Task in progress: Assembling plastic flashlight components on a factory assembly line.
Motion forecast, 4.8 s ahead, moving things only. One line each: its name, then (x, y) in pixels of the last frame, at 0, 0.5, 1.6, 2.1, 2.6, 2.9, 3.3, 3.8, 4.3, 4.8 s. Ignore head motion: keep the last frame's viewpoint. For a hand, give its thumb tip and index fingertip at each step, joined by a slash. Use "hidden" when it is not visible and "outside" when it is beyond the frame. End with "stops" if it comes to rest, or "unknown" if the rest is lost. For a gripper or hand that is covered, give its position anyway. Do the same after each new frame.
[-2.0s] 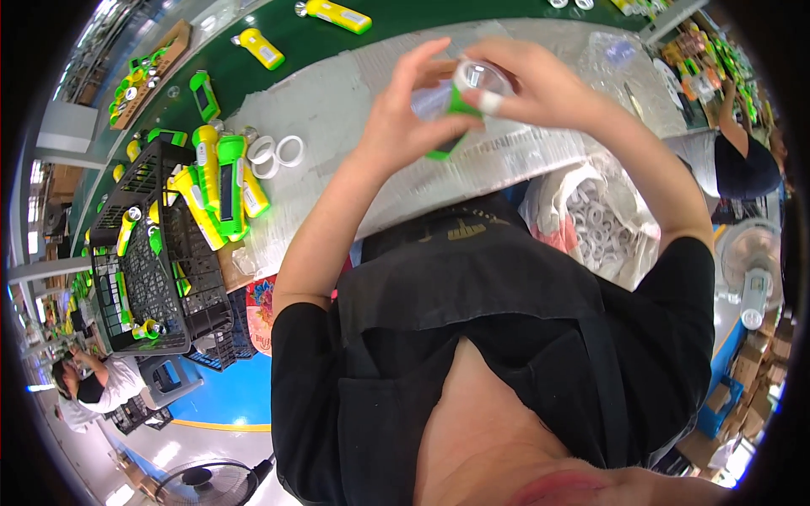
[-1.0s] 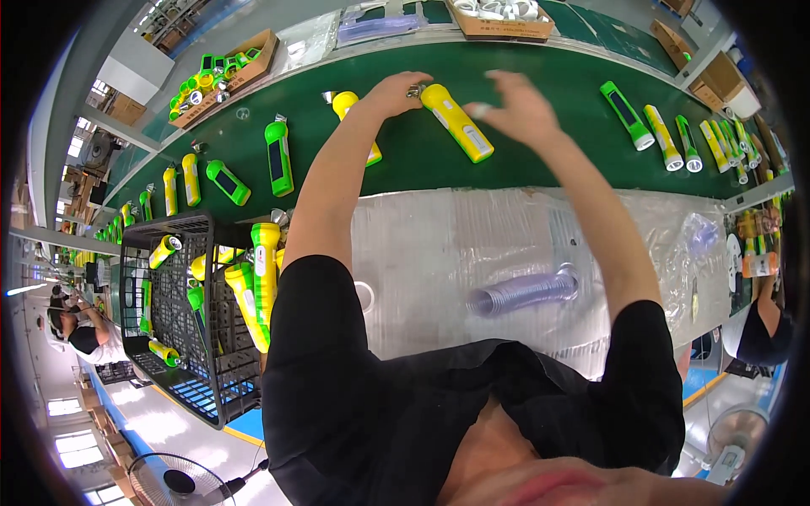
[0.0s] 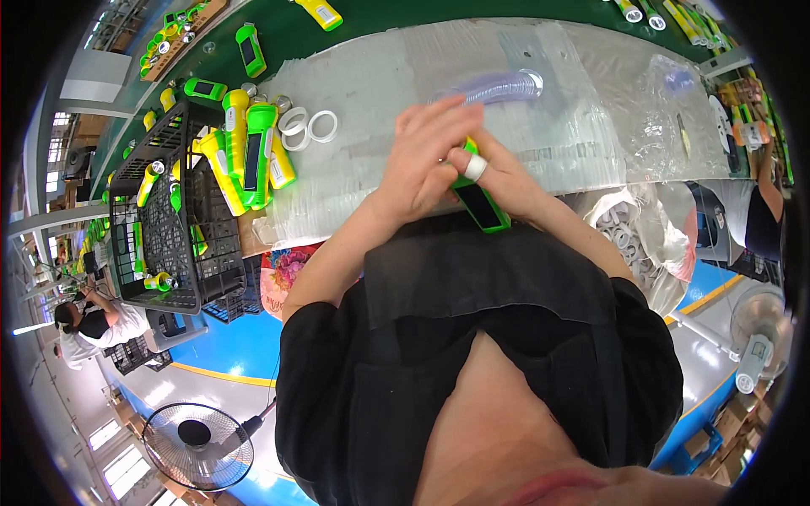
green and yellow flashlight: (477, 192) (494, 179) (493, 113) (486, 116) (494, 121) (507, 124) (513, 125) (516, 128) stops
white plastic ring: (323, 125) (323, 125) (330, 126) (477, 69) (489, 78) (521, 85) (531, 78) (535, 80) (539, 81) (546, 96)
left hand: (459, 149)/(470, 115) (443, 121)/(433, 85) (353, 126)/(350, 81) (469, 89)/(473, 53) (486, 113)/(492, 78) (522, 125)/(520, 85) (532, 111)/(525, 74) (537, 112)/(531, 79) (541, 115)/(532, 80) (539, 116)/(539, 83)
right hand: (453, 149)/(438, 130) (485, 135)/(465, 122) (504, 79)/(481, 52) (474, 88)/(464, 60) (498, 95)/(497, 56) (538, 106)/(516, 68) (531, 95)/(561, 67) (521, 95)/(553, 72) (536, 99)/(550, 67) (541, 109)/(553, 74)

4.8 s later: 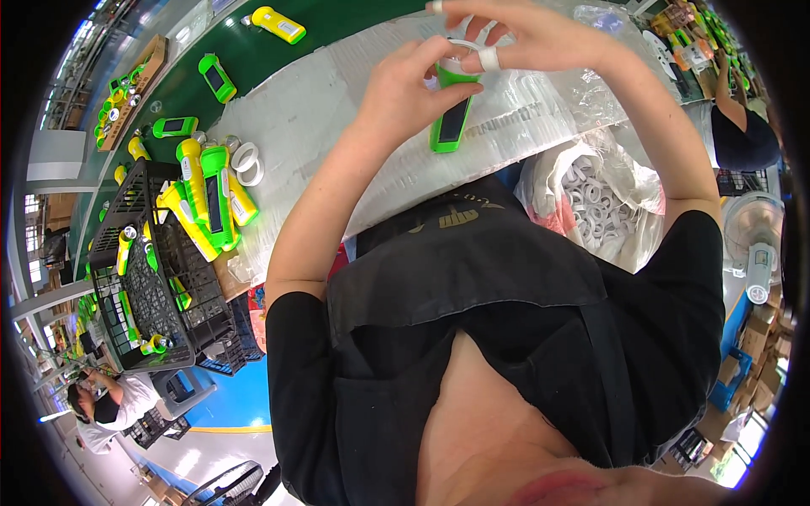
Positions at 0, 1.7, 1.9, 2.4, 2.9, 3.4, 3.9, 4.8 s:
green and yellow flashlight: (452, 109) outside outside outside outside outside outside hidden
green and yellow flashlight: (278, 24) (303, 19) (316, 14) (413, 157) (442, 151) (420, 152) (406, 112) (420, 89)
white plastic ring: (244, 156) (244, 156) (244, 156) (244, 156) (244, 156) (244, 156) (244, 156) (311, 121)
left hand: (471, 86)/(461, 55) (258, 26)/(260, 16) (256, 9)/(259, 5) (382, 127)/(404, 111) (389, 117)/(368, 86) (388, 132)/(398, 100) (341, 116)/(328, 83) (326, 136)/(312, 130)
right hand: (464, 73)/(471, 41) (281, 32)/(275, 6) (288, 22)/outside (380, 137)/(367, 130) (427, 111)/(407, 106) (399, 124)/(384, 119) (406, 70)/(380, 62) (405, 66)/(392, 47)

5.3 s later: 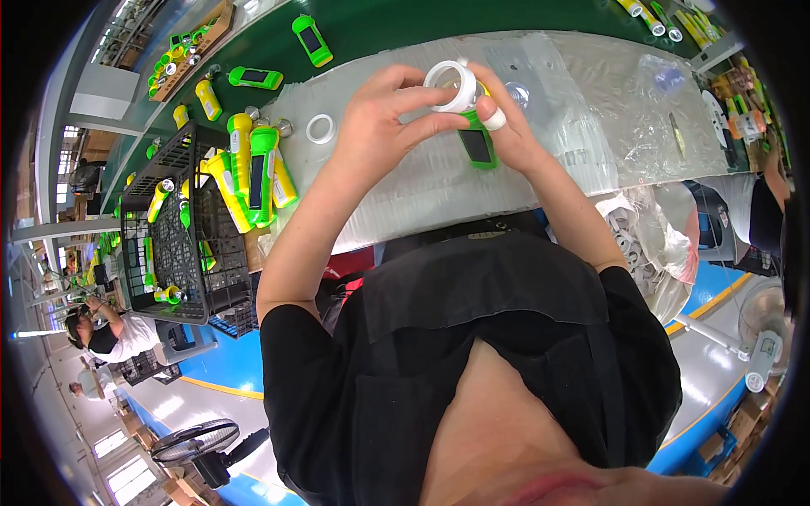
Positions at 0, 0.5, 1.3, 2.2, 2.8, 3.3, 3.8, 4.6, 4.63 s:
green and yellow flashlight: (473, 129) (491, 135) (493, 131) (511, 127) outside outside hidden hidden hidden
green and yellow flashlight: (311, 40) (311, 40) (311, 40) (311, 40) (332, 28) (417, 41) (435, 183) (479, 175) (480, 175)
white plastic ring: (449, 87) (500, 96) (500, 90) (564, 93) outside outside hidden hidden hidden
left hand: (454, 123)/(452, 93) (511, 128)/(492, 92) (516, 115)/(494, 83) (511, 178)/(510, 57) (364, 12)/outside (442, 62)/(406, 13) (412, 89)/(420, 71) (443, 131)/(429, 98) (442, 131)/(428, 98)
right hand: (463, 98)/(456, 59) (519, 113)/(501, 82) (509, 79)/(518, 64) (556, 113)/(544, 59) outside (415, 13)/(417, 23) (425, 153)/(415, 144) (497, 112)/(468, 109) (495, 112)/(467, 109)

